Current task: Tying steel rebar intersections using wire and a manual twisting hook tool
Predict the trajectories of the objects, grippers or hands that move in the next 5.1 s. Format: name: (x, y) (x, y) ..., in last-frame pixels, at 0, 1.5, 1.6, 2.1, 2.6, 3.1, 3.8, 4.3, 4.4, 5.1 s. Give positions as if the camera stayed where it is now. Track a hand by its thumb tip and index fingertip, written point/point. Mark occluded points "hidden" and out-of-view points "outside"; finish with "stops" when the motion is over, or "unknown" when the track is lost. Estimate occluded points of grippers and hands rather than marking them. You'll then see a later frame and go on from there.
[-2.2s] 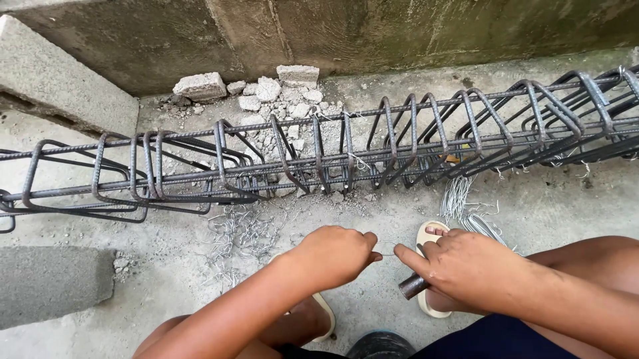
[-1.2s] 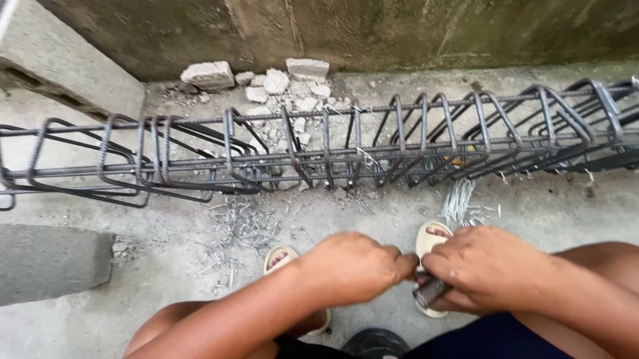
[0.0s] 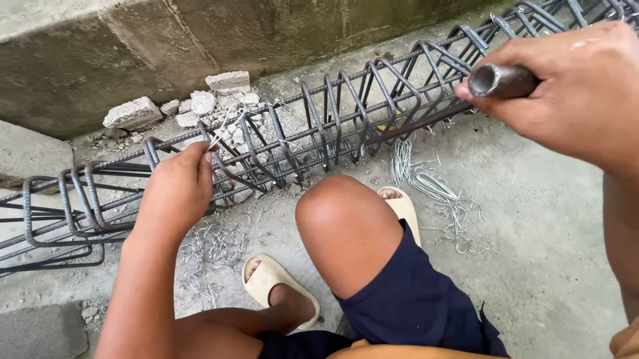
T-handled steel twisting hook tool: (477, 98) (321, 175) (323, 176) (314, 179) (315, 173) (291, 184) (296, 114) (296, 113) (295, 111) (321, 121)
folded piece of silver tie wire: (216, 139) (283, 159) (287, 165) (286, 152) (290, 136) (285, 141) (267, 98) (270, 103) (268, 100) hidden
left hand: (205, 160)/(205, 148) (246, 153)/(260, 161) (252, 163)/(262, 168) (267, 165)/(266, 158) (262, 144)/(261, 144) (269, 130)/(273, 129) (254, 107)/(251, 105) (266, 126)/(261, 140) (262, 126)/(259, 140) (208, 137)/(201, 144)
right hand: (466, 83)/(479, 71) (322, 180)/(312, 150) (323, 181)/(321, 155) (310, 161)/(326, 158) (315, 168)/(329, 150) (306, 184)/(308, 161) (298, 111)/(311, 104) (305, 115)/(314, 105) (303, 113)/(313, 105) (312, 128)/(339, 115)

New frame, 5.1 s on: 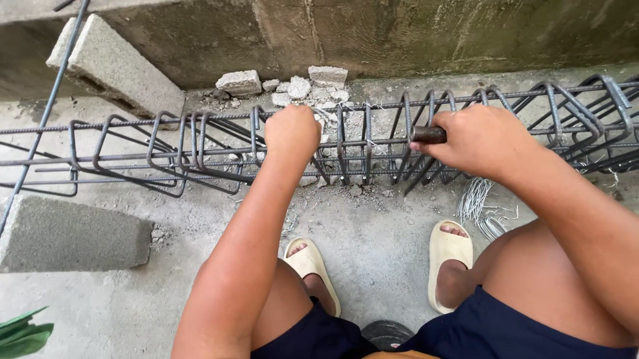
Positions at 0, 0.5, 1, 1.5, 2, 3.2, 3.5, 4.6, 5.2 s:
T-handled steel twisting hook tool: (427, 142) (454, 173) (454, 179) (452, 188) (410, 200) (352, 168) (352, 162) (340, 130) (368, 147)
left hand: (309, 124)/(301, 129) (319, 145)/(315, 147) (327, 147)/(326, 148) (327, 144)/(328, 142) (323, 142)/(326, 149) (329, 143)/(326, 143) (329, 146)/(325, 144) (331, 149)/(331, 153) (335, 146)/(331, 147)
right hand: (418, 146)/(448, 140) (448, 173)/(473, 169) (446, 179)/(475, 176) (459, 169)/(479, 183) (409, 185)/(417, 185) (364, 162)/(358, 159) (362, 156)/(355, 151) (349, 137)/(349, 140) (386, 152)/(390, 155)

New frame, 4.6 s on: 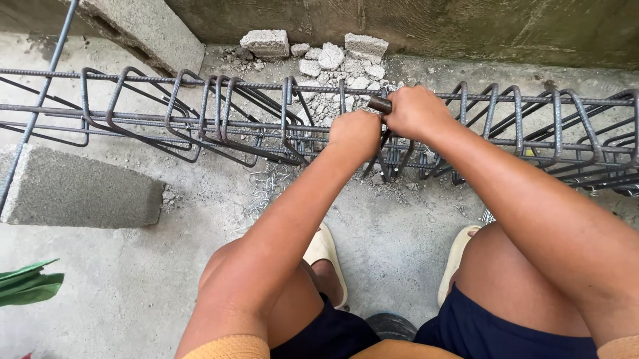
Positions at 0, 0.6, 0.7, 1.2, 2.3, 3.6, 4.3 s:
T-handled steel twisting hook tool: (381, 110) (417, 134) (423, 141) (502, 209) (471, 160) (483, 72) (457, 50)
left hand: (368, 130)/(366, 134) (375, 128)/(369, 128) (375, 127)/(368, 128) (373, 124)/(369, 125) (372, 121)/(367, 123) (378, 116)/(369, 120) (387, 150)/(383, 98)
right hand: (390, 119)/(388, 121) (437, 143)/(440, 147) (447, 155)/(449, 150) (519, 279)/(513, 236) (501, 190)/(495, 164) (518, 30)/(536, 48) outside

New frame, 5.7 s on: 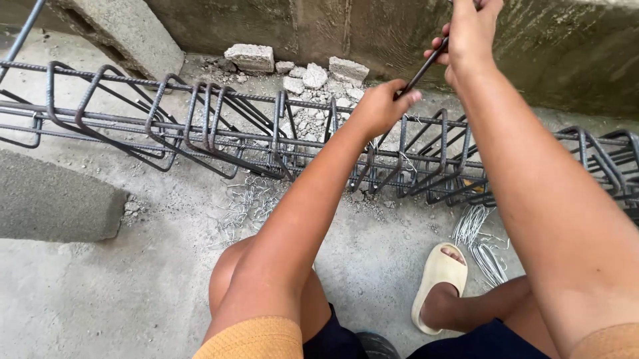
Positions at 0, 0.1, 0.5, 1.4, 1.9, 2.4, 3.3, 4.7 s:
T-handled steel twisting hook tool: (424, 68) (421, 65) (408, 70) (325, 87) (313, 157) (263, 157) (344, 203) (359, 230)
folded piece of silver tie wire: (373, 146) (376, 145) (370, 150) (364, 154) (358, 148) (363, 153) (369, 160) (372, 149)
left hand: (420, 97)/(408, 91) (413, 126)/(398, 89) (380, 177)/(373, 121) (376, 174)/(353, 157) (370, 170)/(363, 127) (352, 174)/(362, 127) (318, 138)/(313, 122) (381, 181)/(378, 189)
right hand: outside outside outside/(428, 6) (283, 16)/(273, 44) (285, 168)/(243, 176) (307, 176)/(250, 142) (308, 258)/(278, 234) (351, 259)/(344, 253)

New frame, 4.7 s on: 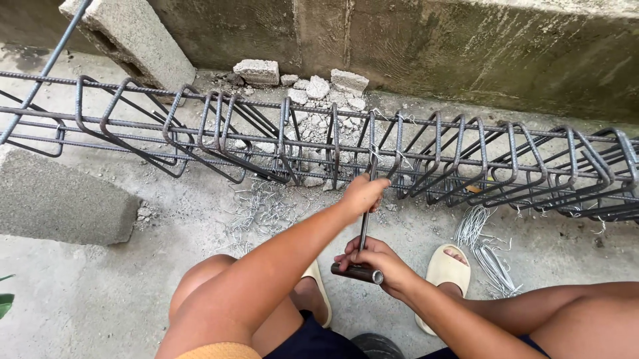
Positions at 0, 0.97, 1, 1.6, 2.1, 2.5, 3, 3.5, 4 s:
T-handled steel twisting hook tool: (363, 231) (374, 231) (374, 231) (393, 224) (387, 216) (380, 200) (372, 193) (371, 194) (367, 220)
folded piece of silver tie wire: (374, 153) (376, 156) (377, 156) (377, 156) (375, 158) (375, 163) (373, 168) (374, 167) (374, 161)
left hand: (384, 184)/(381, 192) (372, 172)/(366, 121) (371, 172)/(367, 121) (375, 174)/(368, 125) (376, 175)/(369, 125) (374, 178)/(368, 126) (374, 179)/(367, 128) (375, 177)/(366, 128) (377, 182)/(366, 128)
right hand: (356, 258)/(349, 253) (372, 268)/(366, 264) (374, 269)/(367, 265) (399, 268)/(394, 263) (390, 246)/(390, 244) (379, 225)/(379, 223) (369, 204)/(373, 202) (366, 208)/(368, 210) (358, 254)/(350, 255)

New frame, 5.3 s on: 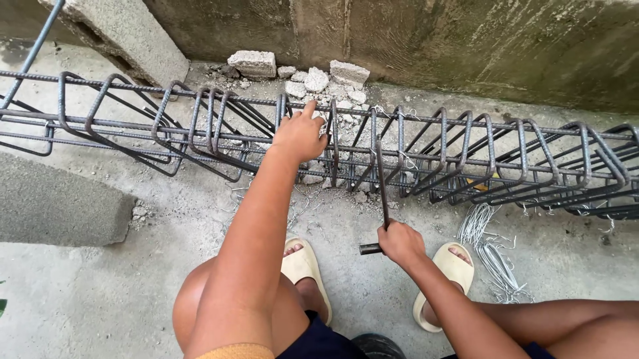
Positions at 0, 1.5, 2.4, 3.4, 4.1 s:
T-handled steel twisting hook tool: (384, 204) (390, 196) (385, 226) (374, 278) (378, 266)
left hand: (326, 137)/(320, 126) (330, 139)/(323, 128) (385, 179)/(373, 123) (369, 181)/(361, 126) (335, 221)/(330, 216)
right hand: (382, 228)/(386, 234) (382, 220)/(384, 233) (378, 248)/(377, 255) (386, 305)/(394, 315) (393, 295)/(396, 294)

